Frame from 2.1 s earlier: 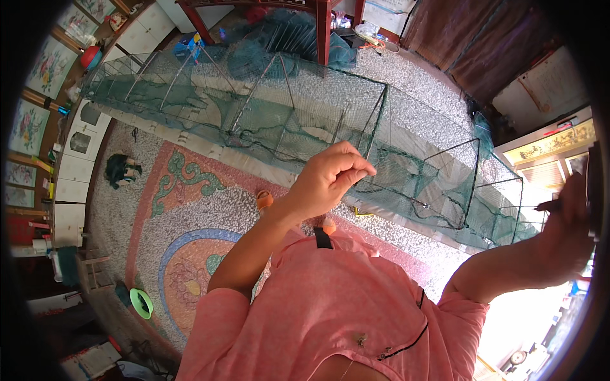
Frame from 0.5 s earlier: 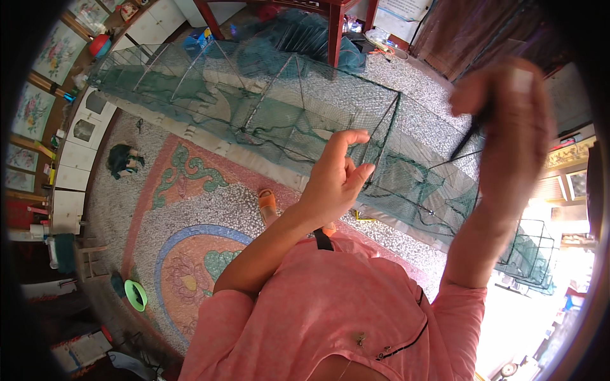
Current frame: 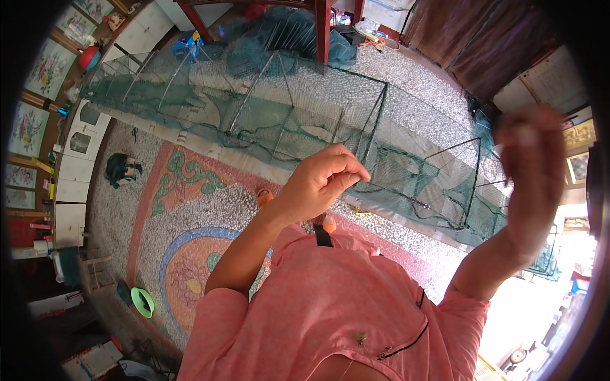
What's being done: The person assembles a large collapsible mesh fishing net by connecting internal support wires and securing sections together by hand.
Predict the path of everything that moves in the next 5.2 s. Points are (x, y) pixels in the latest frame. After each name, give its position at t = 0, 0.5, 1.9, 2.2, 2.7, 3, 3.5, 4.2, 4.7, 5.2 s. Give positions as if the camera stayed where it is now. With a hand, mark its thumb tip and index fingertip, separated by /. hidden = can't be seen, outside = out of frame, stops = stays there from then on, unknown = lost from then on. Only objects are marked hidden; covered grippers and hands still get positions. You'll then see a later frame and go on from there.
netting needle wound with dark green twine: (418, 151) (400, 168) (528, 192) (407, 166) (383, 170) (358, 167) hidden hidden hidden hidden
left hand: (354, 178)/(361, 178) (340, 186)/(348, 187) (353, 174)/(361, 174) (336, 195)/(346, 195) (334, 183)/(343, 183) (337, 186)/(343, 185) (331, 183)/(334, 175) (347, 190)/(356, 190) (332, 194)/(343, 192) (340, 186)/(343, 182)
right hand: (520, 144)/(512, 134) (387, 167)/(387, 164) (573, 154)/(556, 140) (397, 166)/(397, 163) (370, 168)/(374, 160) (351, 168)/(353, 162) (298, 129)/(309, 120) (456, 152)/(456, 146) (380, 174)/(378, 173) (347, 169)/(350, 162)

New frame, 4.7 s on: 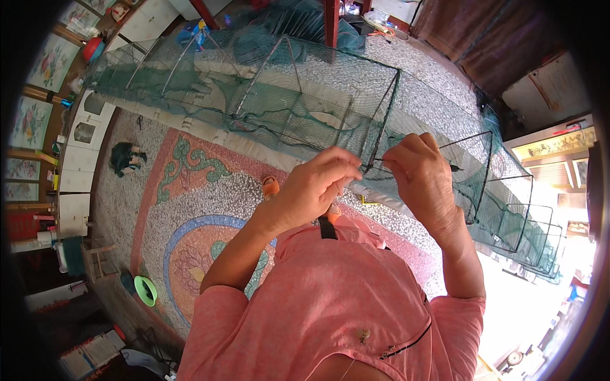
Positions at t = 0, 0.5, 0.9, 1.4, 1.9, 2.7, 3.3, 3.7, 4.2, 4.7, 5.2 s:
netting needle wound with dark green twine: hidden hidden hidden (495, 214) (527, 223) (409, 169) (355, 185) (298, 201) (503, 210) (429, 160) (378, 165)
left hand: (344, 181)/(356, 180) (352, 174)/(355, 169) (350, 178)/(352, 162) (361, 168)/(360, 147) (378, 182)/(383, 150) (346, 177)/(354, 172) (351, 175)/(353, 171) (357, 190)/(354, 163) (373, 186)/(382, 181) (355, 193)/(363, 189) (358, 187)/(363, 183)
right hand: (394, 163)/(393, 162) (360, 156)/(364, 149) (311, 159)/(313, 151) (582, 192)/(561, 165) unknown

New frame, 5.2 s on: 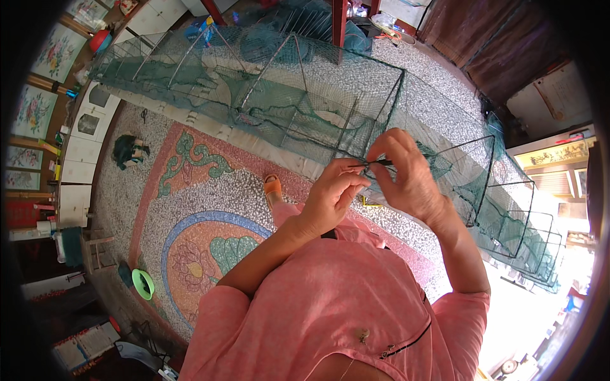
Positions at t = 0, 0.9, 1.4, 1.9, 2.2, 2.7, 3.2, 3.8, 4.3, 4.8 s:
netting needle wound with dark green twine: (381, 163) (445, 185) (478, 198) (398, 213) (391, 198) (385, 187) (431, 205) hidden hidden hidden
left hand: (361, 185)/(365, 181) (367, 192)/(373, 161) (362, 147)/(358, 156) (375, 130)/(368, 137) (370, 137)/(364, 143) (365, 148)/(361, 149) (338, 107)/(340, 113) (355, 128)/(353, 128) (357, 112)/(357, 110) (374, 156)/(372, 162)
right hand: (377, 166)/(374, 156) (393, 149)/(408, 137) (484, 207)/(483, 197) (390, 208)/(391, 200) (381, 190)/(388, 187) (373, 177)/(379, 177) (345, 135)/(354, 135) unknown

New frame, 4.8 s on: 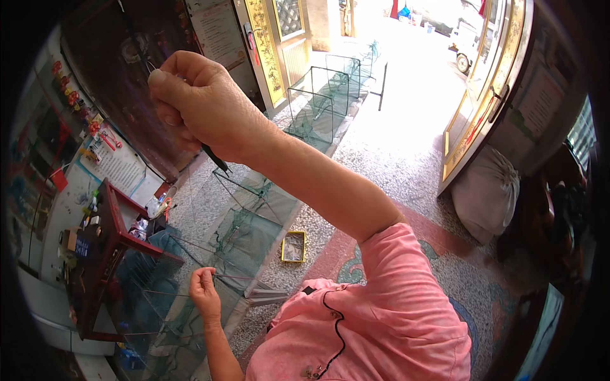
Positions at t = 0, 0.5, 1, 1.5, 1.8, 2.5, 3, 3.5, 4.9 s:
netting needle wound with dark green twine: (208, 152) (234, 152) (168, 209) (189, 262) (194, 269) (218, 287) (207, 292) (141, 219) hidden
left hand: (206, 269)/(212, 271) (195, 271)/(203, 272) (210, 295)/(218, 293) (221, 308)/(226, 303) (227, 303)/(232, 298) (234, 303)/(238, 298) (242, 276)/(225, 279) (228, 301)/(228, 296) (234, 306)/(237, 303)
right hand: (151, 77)/(160, 93) (189, 84)/(196, 100) (150, 198)/(150, 203) (202, 273)/(200, 272) (203, 276)/(202, 276) (229, 289)/(222, 292) (199, 290)/(197, 293) (114, 194)/(120, 201) (227, 298)/(224, 302)

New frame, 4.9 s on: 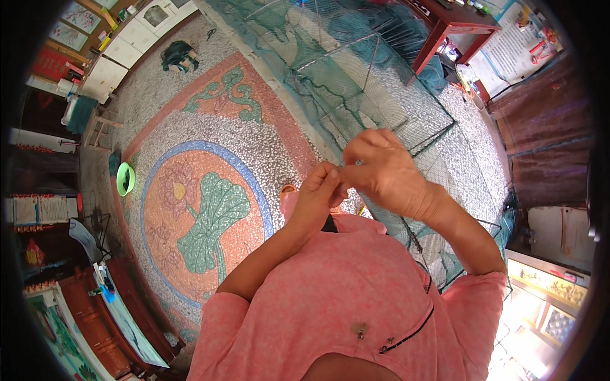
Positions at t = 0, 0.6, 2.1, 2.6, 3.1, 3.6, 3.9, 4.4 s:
netting needle wound with dark green twine: hidden (527, 134) hidden (450, 123) (403, 134) (389, 139) (354, 155) (369, 152)
left hand: (338, 174)/(340, 179) (353, 182)/(356, 180) (338, 172)/(338, 172) (348, 166)/(350, 161) (323, 142)/(330, 153) (327, 149)/(332, 160) (317, 151)/(320, 158) (324, 162)/(323, 146)

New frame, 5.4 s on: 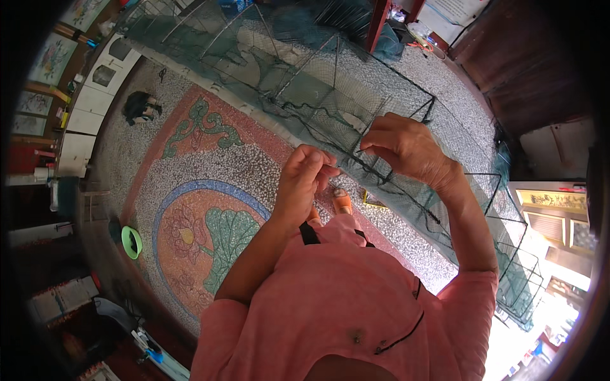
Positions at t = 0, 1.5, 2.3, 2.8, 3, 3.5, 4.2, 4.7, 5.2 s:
netting needle wound with dark green twine: (393, 136) hidden (382, 129) (380, 128) (374, 134) (345, 153) (420, 124) (376, 127) (340, 150)
left hand: (319, 153)/(325, 160) (356, 183)/(354, 170) (316, 150)/(324, 159) (318, 155)/(325, 166) (318, 155)/(325, 167) (308, 159)/(317, 163) (331, 152)/(333, 150) (313, 148)/(322, 155) (302, 153)/(313, 158)
right hand: (373, 152)/(371, 147) (421, 126)/(398, 113) (363, 143)/(362, 139) (362, 143)/(360, 139) (359, 145)/(357, 141) (335, 165)/(332, 157) (424, 85)/(420, 77) (358, 141)/(355, 138) (335, 160)/(329, 150)

